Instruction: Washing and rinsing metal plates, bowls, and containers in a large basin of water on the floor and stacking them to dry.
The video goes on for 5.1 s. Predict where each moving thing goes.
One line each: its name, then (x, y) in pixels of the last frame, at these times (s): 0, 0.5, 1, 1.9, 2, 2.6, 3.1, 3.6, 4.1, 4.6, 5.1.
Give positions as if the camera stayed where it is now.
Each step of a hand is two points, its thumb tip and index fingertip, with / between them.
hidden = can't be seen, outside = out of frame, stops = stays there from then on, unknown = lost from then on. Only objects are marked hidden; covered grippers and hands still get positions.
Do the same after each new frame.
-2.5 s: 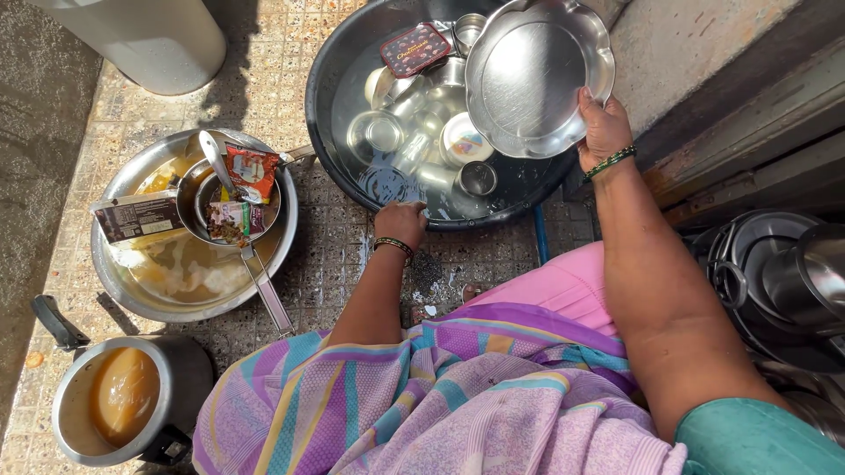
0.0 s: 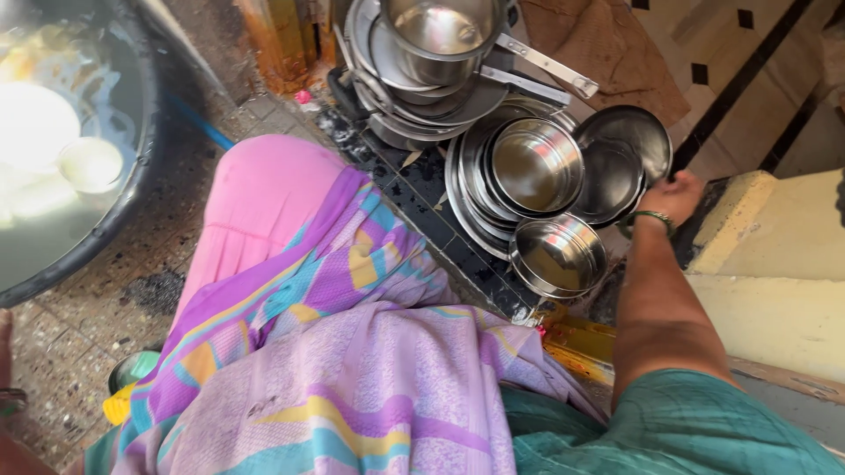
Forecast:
yellow sponge: (119, 404) (119, 404) (119, 404) (169, 435) (169, 437) (101, 375) (97, 372) (88, 376) outside stops
round green soap tub: (135, 371) (135, 371) (135, 371) (183, 400) (176, 404) (144, 376) (131, 382) (122, 386) (14, 465) stops
right hand: (664, 183)/(681, 174) (707, 46)/(740, 18) outside (191, 381)/(190, 399) (203, 395)/(209, 411) (187, 343)/(152, 352) (170, 360)/(150, 355) (165, 363)/(145, 357) outside (90, 219)/(74, 237) outside

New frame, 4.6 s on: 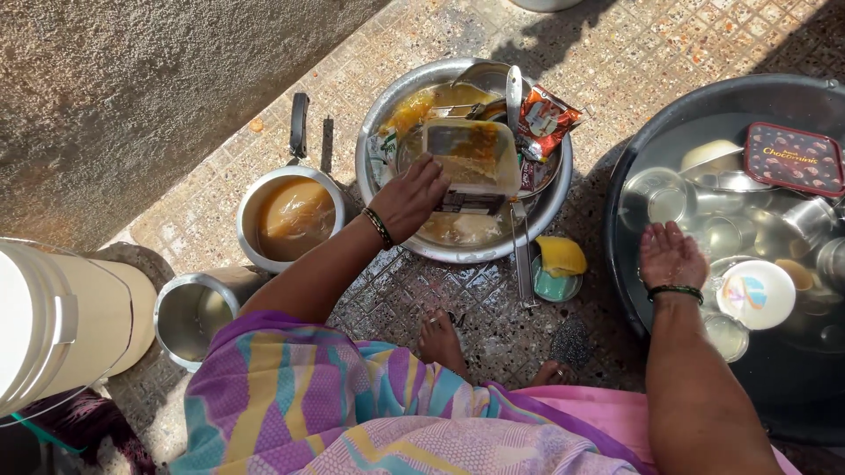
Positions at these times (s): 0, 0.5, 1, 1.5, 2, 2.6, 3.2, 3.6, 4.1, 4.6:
yellow sponge: (561, 255) (561, 255) (561, 255) (561, 255) (555, 238) (526, 241) (536, 251) (481, 179) hidden hidden
clear plastic box with brown label: (469, 164) (470, 197) (463, 192) (437, 144) (426, 141) (445, 168) (418, 168) (487, 186) (493, 187) (486, 192)
left hand: (431, 198)/(443, 175) (438, 191)/(396, 150) (435, 185)/(416, 156) (444, 179)/(417, 153) (397, 155)/(374, 94) (412, 174)/(387, 138) (390, 180)/(359, 149) (465, 180)/(441, 150) (464, 179)/(445, 152) (450, 181)/(434, 154)
right hand: (689, 236)/(670, 224) (639, 169)/(635, 167) (611, 181)/(584, 177) (553, 200)/(548, 194) (540, 260)/(544, 247) (524, 258)/(527, 251) (551, 247)/(557, 238) (505, 184)/(507, 163) (471, 194)/(467, 171) (461, 237)/(451, 224)

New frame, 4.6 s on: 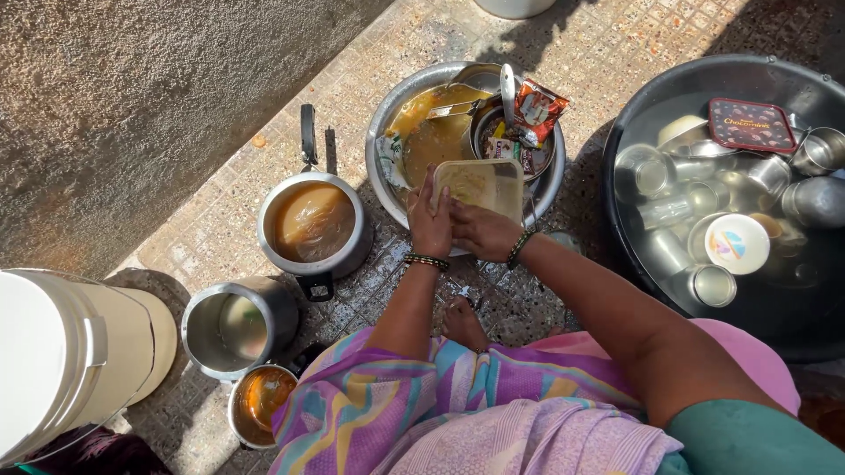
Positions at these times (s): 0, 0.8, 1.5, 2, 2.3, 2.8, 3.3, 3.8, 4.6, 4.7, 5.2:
yellow sponge: hidden hidden hidden (471, 227) (475, 227) (487, 209) (488, 224) (472, 238) (491, 238) (509, 221) (476, 218)
clear plastic box with brown label: (479, 198) (478, 205) (475, 213) (469, 200) (478, 200) (480, 187) (480, 198) (478, 213) (472, 210) (485, 220) (481, 216)
left hand: (444, 188)/(428, 161) (443, 193)/(428, 165) (443, 195)/(432, 168) (432, 194)/(409, 168) (438, 189)/(418, 163) (465, 191)/(431, 156) (453, 200)/(411, 168) (446, 200)/(418, 164) (432, 198)/(397, 173) (454, 202)/(437, 170) (462, 182)/(454, 205)
right hand: (456, 241)/(445, 228) (456, 238)/(450, 209) (451, 277)/(445, 242) (487, 246)/(476, 219) (455, 260)/(446, 239) (492, 227)/(477, 213) (467, 256)/(457, 231) (471, 258)/(457, 241) (502, 243)/(493, 236) (514, 246)/(509, 231) (486, 212)/(472, 205)

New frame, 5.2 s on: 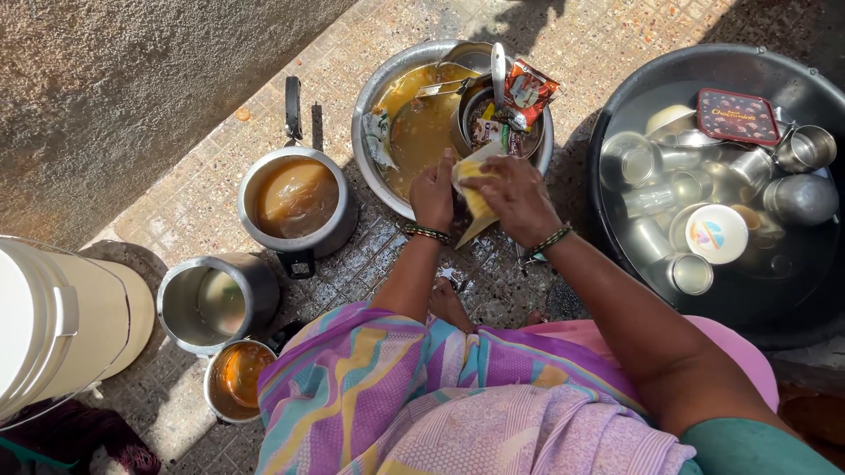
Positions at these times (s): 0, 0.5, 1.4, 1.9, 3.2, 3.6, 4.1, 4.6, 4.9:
yellow sponge: (475, 193) (489, 176) (473, 220) (499, 207) (493, 183) (486, 193) (512, 202) (477, 215) (479, 215)
clear plastic box with brown label: (478, 195) (472, 196) (467, 208) (472, 204) (466, 203) (466, 205) (474, 203) (463, 208) (462, 207)
left hand: (460, 159)/(451, 183) (430, 150)/(447, 187) (435, 147)/(447, 189) (454, 155)/(450, 195) (442, 154)/(431, 198) (471, 161)/(452, 196) (448, 153)/(432, 198) (455, 154)/(442, 199) (449, 152)/(442, 197)
right hand: (484, 190)/(469, 183) (484, 170)/(487, 153) (462, 195)/(449, 166) (487, 184)/(473, 160) (489, 159)/(496, 117) (472, 177)/(476, 152) (511, 179)/(492, 144) (475, 186)/(455, 147) (478, 186)/(460, 148)

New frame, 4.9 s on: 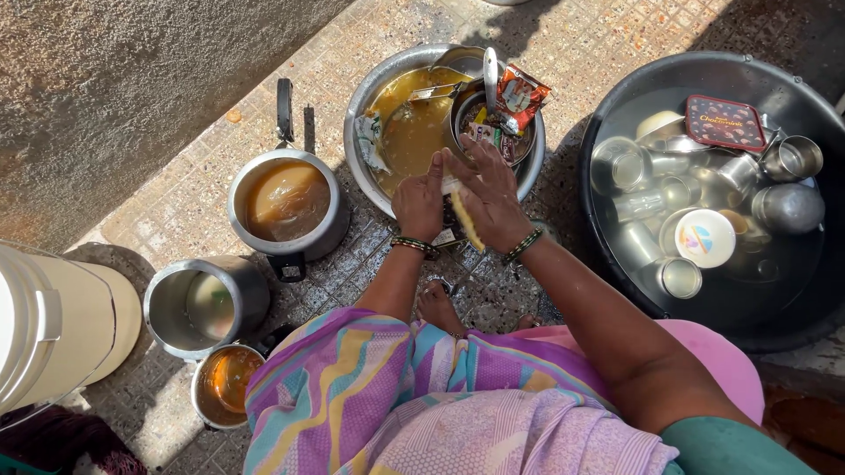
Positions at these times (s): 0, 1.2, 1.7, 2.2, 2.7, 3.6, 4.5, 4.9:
yellow sponge: (467, 222) (492, 212) (459, 231) (507, 205) (536, 194) (446, 212) (477, 181) (481, 186)
clear plastic box with brown label: (450, 214) (466, 213) (448, 219) (465, 211) (479, 203) (488, 213) (467, 224) (460, 216)
left hand: (437, 159)/(431, 204) (438, 155)/(441, 192) (429, 154)/(432, 199) (425, 154)/(412, 196) (447, 165)/(428, 205) (426, 176)/(448, 202) (434, 184)/(446, 216) (422, 177)/(437, 212)
right hand: (466, 193)/(448, 155) (477, 188)/(477, 152) (453, 199)/(439, 167) (499, 165)/(476, 158) (531, 161)/(505, 162) (450, 212)/(439, 173) (479, 181)/(481, 144) (471, 192)/(470, 156)

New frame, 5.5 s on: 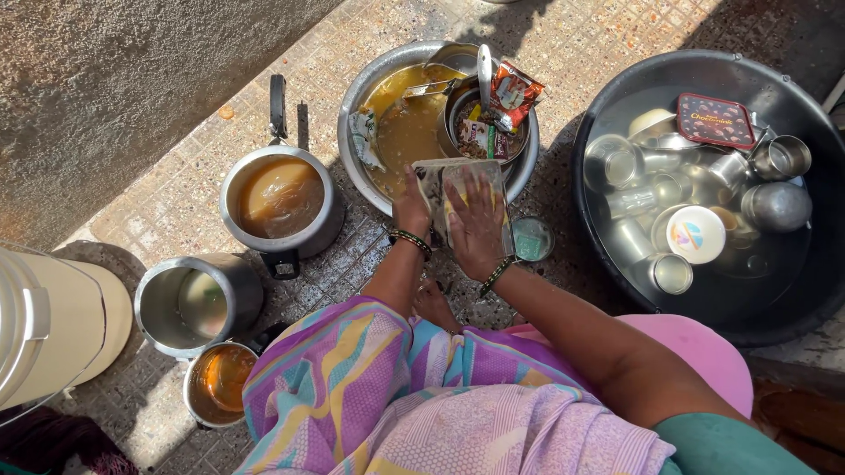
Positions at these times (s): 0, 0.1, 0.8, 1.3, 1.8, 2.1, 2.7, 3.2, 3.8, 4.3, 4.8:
yellow sponge: (465, 205) (466, 185) (511, 191) (530, 161) (548, 191) (519, 212) (496, 240) (494, 255) stops
clear plastic box with brown label: (463, 206) (452, 207) (460, 193) (484, 198) (478, 284) (455, 260) (430, 273) stops
left hand: (406, 167)/(428, 201) (409, 170)/(431, 204) (386, 168)/(418, 181) (483, 212)/(489, 195) (474, 290)/(475, 289) (453, 282)/(453, 278) (376, 175)/(369, 166) (405, 183)/(398, 185) (399, 187)/(398, 190) (392, 195)/(391, 195) (389, 177)/(383, 170)
right hand: (456, 213)/(450, 178) (467, 190)/(463, 154) (524, 156)/(486, 158) (534, 164)/(533, 144) (560, 165)/(544, 157) (518, 220)/(512, 207) (497, 265)/(488, 244) (496, 265)/(487, 245) (497, 264)/(486, 244) stops

